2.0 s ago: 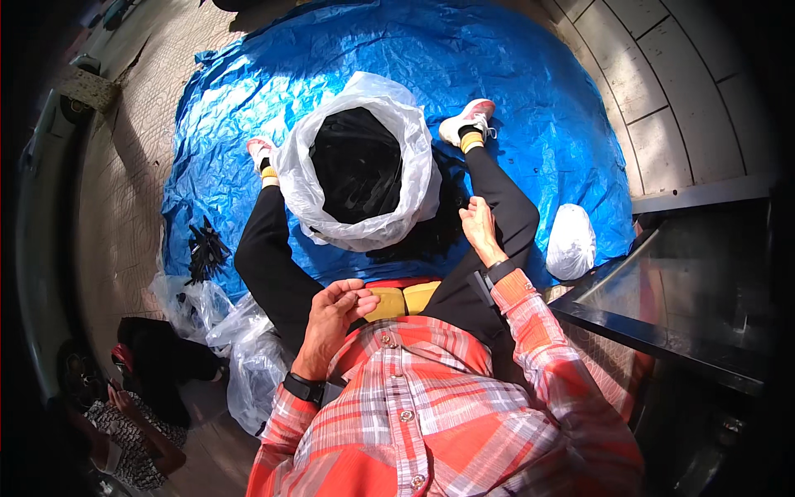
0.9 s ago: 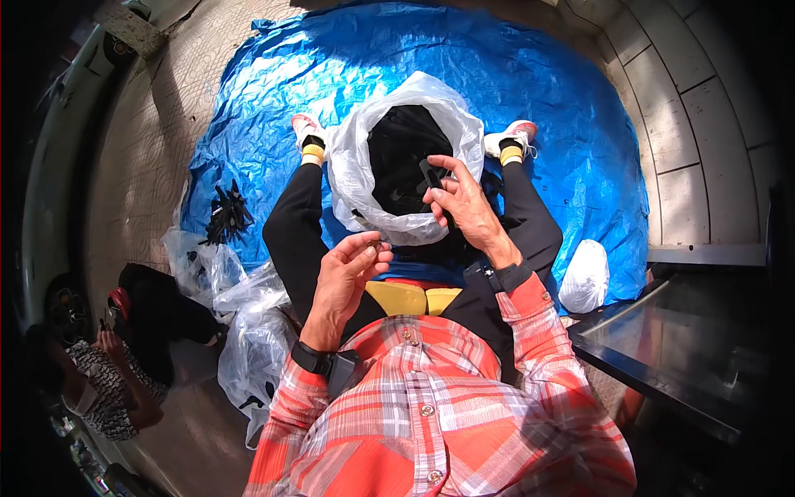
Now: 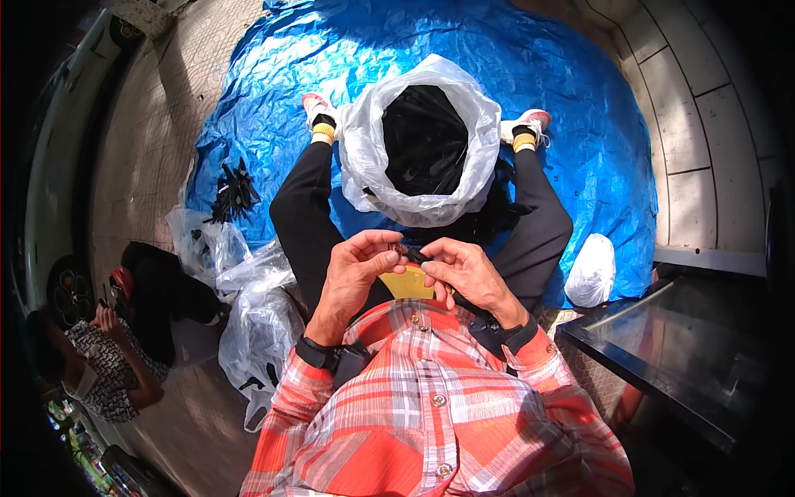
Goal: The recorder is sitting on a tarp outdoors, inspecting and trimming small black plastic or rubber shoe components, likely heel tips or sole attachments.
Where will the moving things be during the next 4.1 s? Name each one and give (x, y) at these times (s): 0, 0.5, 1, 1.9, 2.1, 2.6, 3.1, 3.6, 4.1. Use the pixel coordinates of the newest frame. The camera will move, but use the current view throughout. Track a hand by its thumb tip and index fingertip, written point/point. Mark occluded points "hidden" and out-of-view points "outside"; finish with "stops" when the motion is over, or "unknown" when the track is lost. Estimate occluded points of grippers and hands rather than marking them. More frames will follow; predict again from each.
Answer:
black strap zipper pull: (417, 257) (404, 268) (395, 282) (397, 259) (411, 249) (414, 250) (420, 256) (418, 260) (420, 265)
small metal zipper slider: (399, 248) (408, 272) (414, 285) hidden hidden hidden hidden (417, 265) (417, 270)
left hand: (394, 252)/(398, 234) (404, 277)/(412, 261) (410, 294)/(410, 277) (406, 265)/(400, 249) (409, 261)/(405, 251) (413, 264)/(408, 251) (410, 262)/(410, 257) (410, 264)/(409, 260) (411, 269)/(408, 265)
right hand: (427, 265)/(421, 257) (419, 274)/(411, 276) (422, 281)/(419, 292) (405, 270)/(416, 250) (406, 255)/(418, 250) (421, 239)/(420, 249) (422, 242)/(421, 257) (422, 246)/(421, 261) (425, 249)/(421, 266)

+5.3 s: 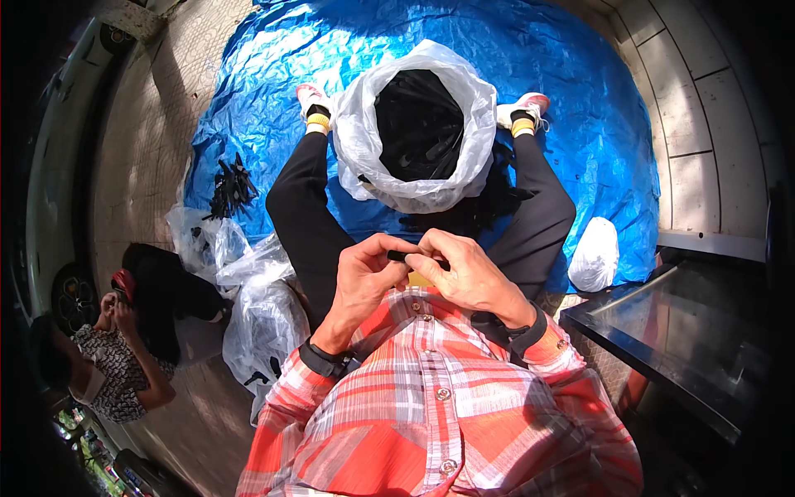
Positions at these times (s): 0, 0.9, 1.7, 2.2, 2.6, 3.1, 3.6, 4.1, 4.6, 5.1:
black strap zipper pull: (399, 256) (399, 232) (400, 245) (409, 251) (403, 258) (397, 261) (404, 264) (410, 256) (514, 202) hidden
small metal zipper slider: hidden (413, 244) (417, 256) (415, 261) (414, 265) (412, 269) (460, 240) (492, 220) (514, 206) hidden
left hand: (403, 262)/(413, 247) (414, 252)/(414, 235) (419, 262)/(417, 249) (417, 270)/(416, 256) (415, 274)/(416, 256) (404, 273)/(410, 252) (413, 274)/(417, 253) (409, 257)/(414, 248) (402, 241)/(403, 240) (281, 270)/(283, 266)
right hand: (413, 260)/(426, 254) (421, 244)/(415, 247) (425, 246)/(427, 245) (423, 253)/(419, 256) (417, 258)/(413, 260) (420, 272)/(416, 265) (416, 268)/(429, 264) (421, 261)/(428, 260) (514, 211)/(512, 207) (456, 161)/(447, 148)

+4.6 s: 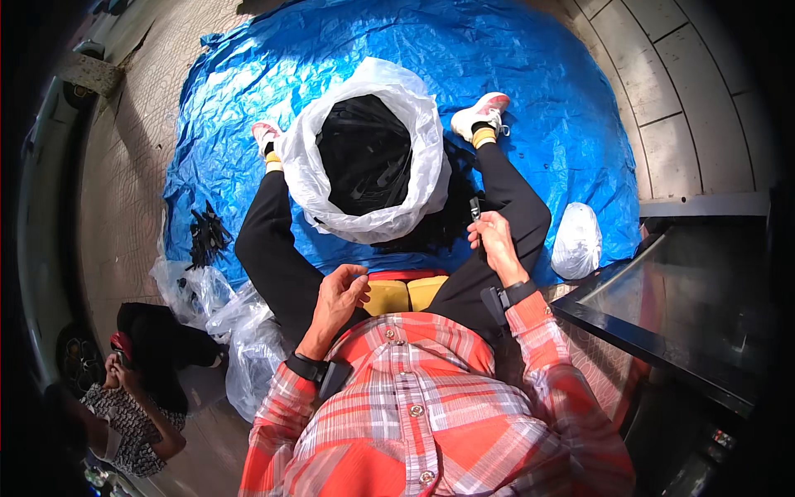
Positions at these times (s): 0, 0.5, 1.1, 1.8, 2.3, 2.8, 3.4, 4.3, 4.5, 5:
black strap zipper pull: hidden hidden hidden hidden hidden (378, 153) (409, 244) (372, 259) (369, 260) (363, 263)
handful of metal zipper sliders: hidden hidden hidden hidden hidden (256, 336) (337, 288) (341, 297) (337, 297) (329, 297)
left hand: (365, 275)/(367, 273) (263, 315)/(265, 311) (263, 309)/(267, 302) (287, 280)/(276, 281) (268, 302)/(271, 299) (243, 335)/(246, 332) (331, 272)/(351, 261) (337, 279)/(353, 276) (337, 288)/(354, 285) (326, 281)/(344, 273)
right hand: (477, 221)/(474, 216) (406, 185)/(395, 173) (400, 171)/(397, 166) (398, 169)/(399, 165) (384, 153)/(387, 150) (378, 153)/(375, 146) (410, 254)/(404, 222) (378, 268)/(375, 267) (386, 266)/(384, 260) (364, 276)/(362, 270)

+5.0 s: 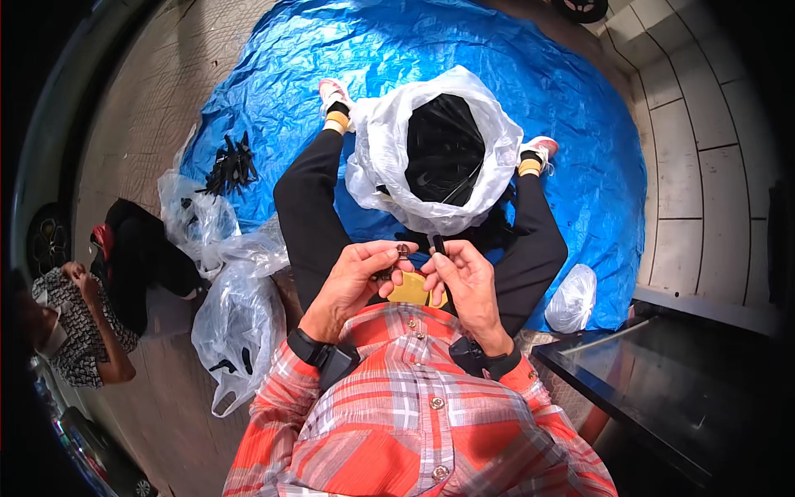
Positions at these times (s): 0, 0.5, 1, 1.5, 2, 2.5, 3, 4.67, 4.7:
black strap zipper pull: (439, 246) (448, 252) (450, 270) (423, 274) (423, 278) (408, 274) (416, 259) (453, 258) (453, 259)
left hand: (394, 250)/(410, 249) (429, 267)/(428, 258) (426, 264)/(424, 245) (407, 255)/(420, 249) (405, 264)/(415, 254) (416, 288)/(418, 269) (426, 264)/(423, 250) (429, 265)/(434, 262) (429, 265)/(435, 262)
right hand: (437, 258)/(433, 252) (437, 265)/(442, 255) (440, 255)/(442, 250) (437, 283)/(424, 277) (438, 280)/(431, 276) (436, 287)/(432, 297) (423, 275)/(441, 261) (450, 254)/(443, 265) (449, 254)/(444, 266)

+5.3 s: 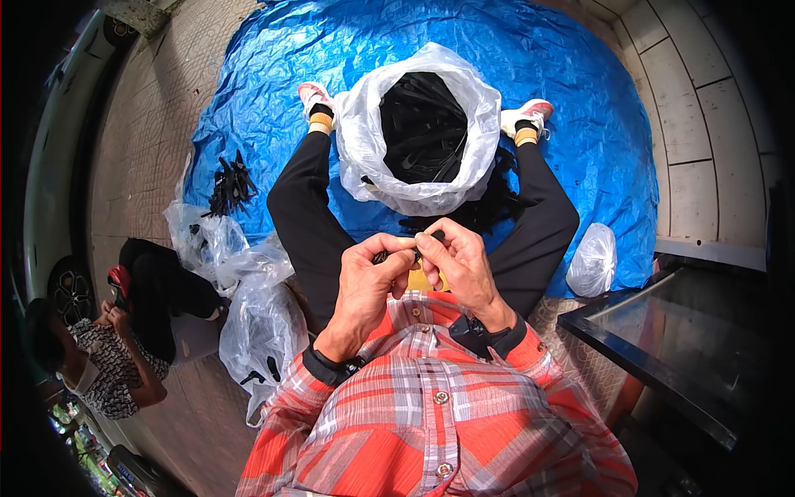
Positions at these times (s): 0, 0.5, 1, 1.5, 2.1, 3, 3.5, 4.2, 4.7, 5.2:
black strap zipper pull: (431, 239) (400, 261) (401, 260) (392, 261) (419, 281) (377, 251) (394, 258) (394, 266) (408, 261) (439, 260)
handful of metal zipper sliders: (380, 257) (375, 260) (370, 263) (376, 267) (389, 279) hidden hidden hidden (392, 272) (411, 265)
left hand: (411, 252)/(415, 247) (393, 251)/(410, 244) (396, 259)/(404, 246) (409, 265)/(409, 257) (410, 278)/(417, 274) (396, 263)/(394, 249) (415, 263)/(412, 249) (418, 282)/(420, 264) (425, 279)/(422, 258) (433, 260)/(436, 252)
right hand: (420, 238)/(421, 251) (411, 285)/(414, 256) (420, 282)/(418, 262) (418, 265)/(424, 258) (436, 284)/(434, 278) (398, 245)/(396, 232) (424, 239)/(420, 247) (419, 266)/(420, 259) (420, 258)/(434, 262) (457, 260)/(456, 260)

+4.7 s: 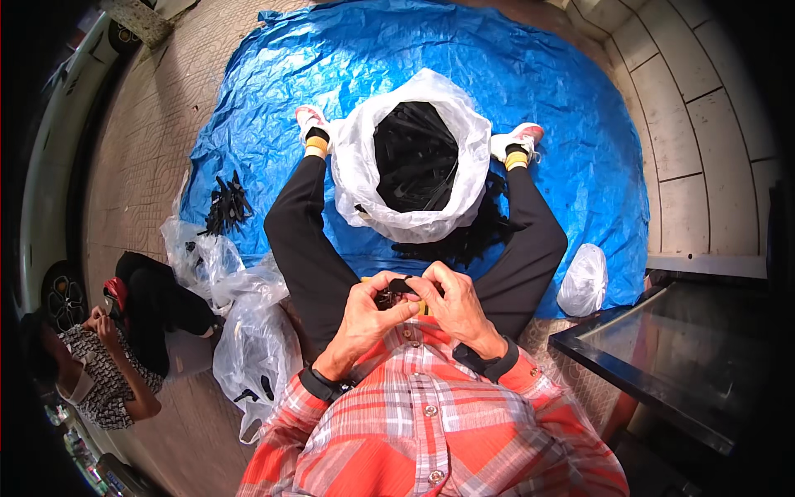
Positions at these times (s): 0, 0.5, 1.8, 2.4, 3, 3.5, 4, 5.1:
black strap zipper pull: (400, 287) (431, 286) hidden hidden hidden hidden hidden hidden
black strap zipper pull: hidden hidden (440, 149) (414, 278) (404, 297) (390, 296) (413, 273) (420, 280)
handful of metal zipper sliders: (385, 298) (403, 291) (380, 267) (365, 276) (362, 295) (371, 303) (380, 292) (380, 289)
left hand: (416, 305)/(413, 284) (425, 286)/(427, 279) (384, 240)/(394, 239) (385, 275)/(390, 258) (393, 299)/(395, 282) (405, 305)/(398, 293) (409, 282)/(400, 272) (409, 285)/(413, 279)
right hand: (412, 285)/(425, 288) (447, 286)/(447, 286) (442, 155)/(440, 143) (427, 286)/(418, 276) (410, 292)/(407, 297) (416, 295)/(418, 291) (419, 266)/(417, 271) (431, 267)/(420, 281)

